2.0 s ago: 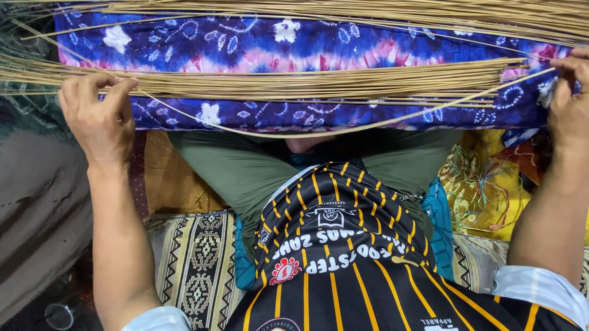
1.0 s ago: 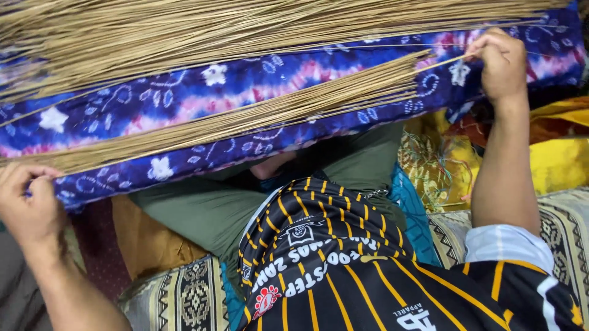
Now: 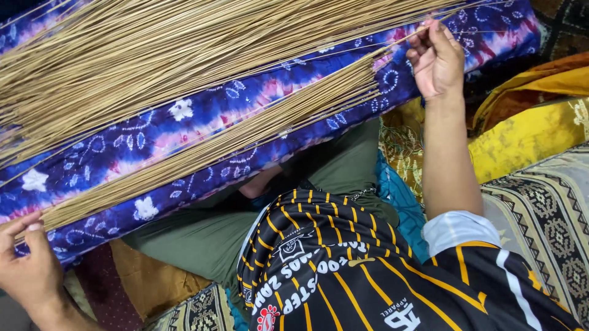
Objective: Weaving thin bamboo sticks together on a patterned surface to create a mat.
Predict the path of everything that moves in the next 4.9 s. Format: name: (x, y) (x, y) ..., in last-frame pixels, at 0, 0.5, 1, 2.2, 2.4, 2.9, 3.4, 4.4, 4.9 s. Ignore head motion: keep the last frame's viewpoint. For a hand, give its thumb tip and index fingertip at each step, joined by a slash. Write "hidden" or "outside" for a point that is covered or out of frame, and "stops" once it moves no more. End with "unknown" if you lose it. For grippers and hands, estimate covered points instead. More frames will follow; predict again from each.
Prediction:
thin bamboo stick: (239, 128) (244, 131) (231, 143) (233, 136) (222, 139) (216, 143) (211, 147) (209, 149) (208, 143)
left hand: (32, 228)/(35, 218) (36, 245)/(32, 232) (26, 241)/(8, 230) (135, 189)/(138, 178) (146, 186)/(135, 171) (144, 177)/(145, 170) (148, 180)/(144, 172) (155, 177)/(153, 170) (153, 175)/(151, 168)
right hand: (439, 25)/(429, 23) (437, 29)/(430, 27) (423, 40)/(416, 34) (380, 54)/(374, 47) (379, 51)/(377, 58) (372, 53)/(370, 57) (375, 58)/(373, 69) (338, 80)/(334, 81) (336, 77)/(334, 87)

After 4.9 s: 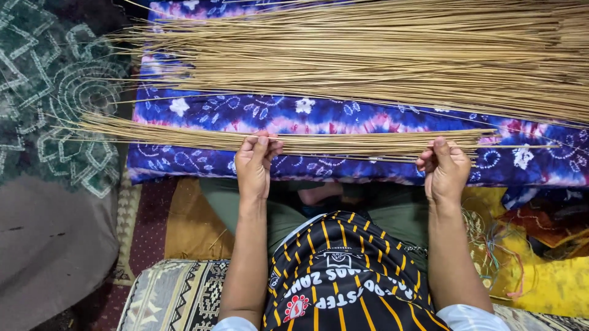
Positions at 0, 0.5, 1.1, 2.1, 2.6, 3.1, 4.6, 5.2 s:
thin bamboo stick: (313, 137) (309, 138) (307, 146) (317, 144) (310, 145) (308, 150) (327, 156) (341, 159)
left hand: (264, 139)/(264, 133) (252, 139)/(250, 127) (214, 136)/(216, 121) (220, 138)/(224, 128) (214, 142)/(218, 135) (199, 139)/(205, 126) (191, 143)/(194, 131) (201, 145)/(211, 135)
right hand: (443, 138)/(435, 145) (426, 145)/(424, 137) (432, 143)/(429, 146) (429, 148)/(426, 140) (426, 148)/(420, 143) (439, 145)/(432, 148) (423, 152)/(416, 146) (432, 150)/(424, 145)

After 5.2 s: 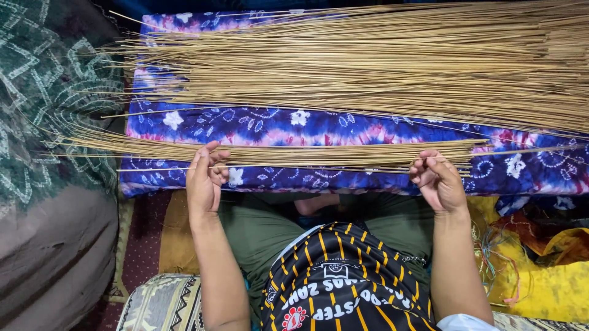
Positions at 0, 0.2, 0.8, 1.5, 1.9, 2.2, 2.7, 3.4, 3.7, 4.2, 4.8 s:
thin bamboo stick: (341, 166) (327, 163) (319, 159) (298, 163) (292, 198) (291, 189) (307, 165) (284, 159) hidden hidden hidden
left hand: (202, 152)/(212, 143) (195, 152)/(204, 142) (201, 156)/(204, 148) (188, 152)/(195, 140) (197, 155)/(196, 141) (195, 155)/(196, 143) (215, 159)/(223, 147) (172, 155)/(177, 144) (164, 154)/(158, 148) (217, 154)/(207, 138) (269, 148)/(268, 139)
right hand: (430, 157)/(422, 152) (427, 159)/(422, 152) (429, 159)/(424, 150) (431, 157)/(422, 158) (429, 158)/(418, 161) (434, 156)/(421, 160) (427, 154)/(414, 154) (428, 156)/(414, 155) (438, 148)/(419, 152) (454, 148)/(451, 142) (453, 147)/(461, 139)

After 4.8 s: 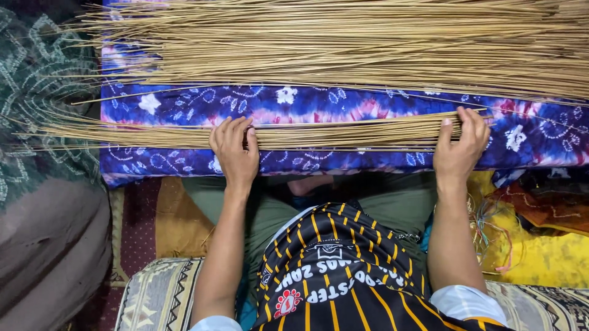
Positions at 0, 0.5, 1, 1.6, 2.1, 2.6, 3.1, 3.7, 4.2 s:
thin bamboo stick: hidden hidden hidden hidden hidden hidden hidden (353, 76) (338, 96)
left hand: (252, 131)/(251, 121) (249, 128)/(249, 120) (264, 108)/(265, 97) (312, 25)/(310, 24) (311, 23)/(309, 22) (307, 29)/(309, 18) (302, 35)/(303, 15) (234, 92)/(236, 71) (169, 145)/(168, 131)
right hand: (448, 120)/(458, 110) (445, 116)/(452, 110) (451, 71)/(451, 64) (376, 25)/(377, 18) (376, 19)/(377, 22) (378, 16)/(376, 22) (377, 16)/(378, 14) (467, 77)/(460, 69) (496, 106)/(489, 104)

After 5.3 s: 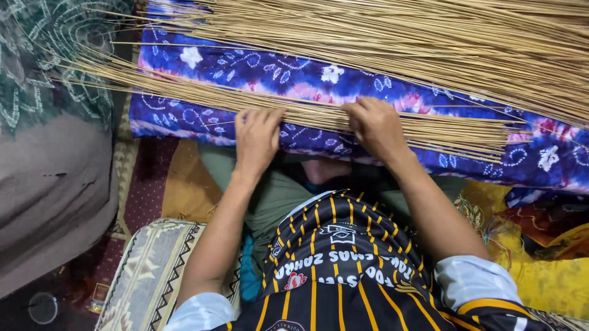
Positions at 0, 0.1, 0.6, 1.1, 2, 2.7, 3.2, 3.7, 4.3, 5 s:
thin bamboo stick: (336, 108) (335, 108) (308, 112) (276, 117) (253, 117) (250, 113) (256, 114) (267, 107) (275, 104) (284, 106)
left hand: (278, 126)/(286, 109) (268, 124)/(275, 108) (277, 132)/(286, 114) (249, 135)/(256, 119) (210, 140)/(218, 124) (219, 133)/(225, 119) (231, 131)/(237, 116) (240, 122)/(249, 107) (254, 122)/(263, 109) (253, 124)/(263, 108)
right hand: (352, 111)/(344, 109) (355, 109)/(350, 107) (321, 113)/(314, 113) (284, 119)/(274, 116) (257, 120)/(249, 118) (265, 116)/(254, 114) (268, 116)/(261, 116) (279, 106)/(270, 103) (286, 103)/(278, 101) (298, 104)/(291, 104)

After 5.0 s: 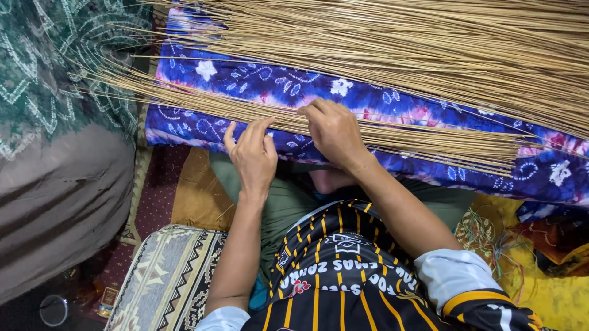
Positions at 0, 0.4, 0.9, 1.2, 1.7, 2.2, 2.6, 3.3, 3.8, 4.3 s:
thin bamboo stick: (296, 116) (300, 114) (300, 117) (303, 116) (307, 117) (305, 118) (307, 120) (309, 119) (312, 120) (318, 120)
left hand: (266, 133)/(276, 117) (276, 134)/(288, 119) (285, 134)/(295, 118) (279, 132)/(291, 118) (288, 133)/(298, 120) (293, 133)/(303, 119) (292, 133)/(300, 122) (292, 137)/(304, 122) (295, 138)/(307, 123) (303, 140)/(314, 122)
right hand: (310, 114)/(303, 115) (312, 115)/(304, 113) (311, 118)/(303, 118) (317, 115)/(309, 116) (315, 118)/(310, 115) (312, 123)/(307, 123) (322, 123)/(311, 122) (319, 124)/(311, 124) (324, 124)/(313, 124) (332, 125)/(323, 126)

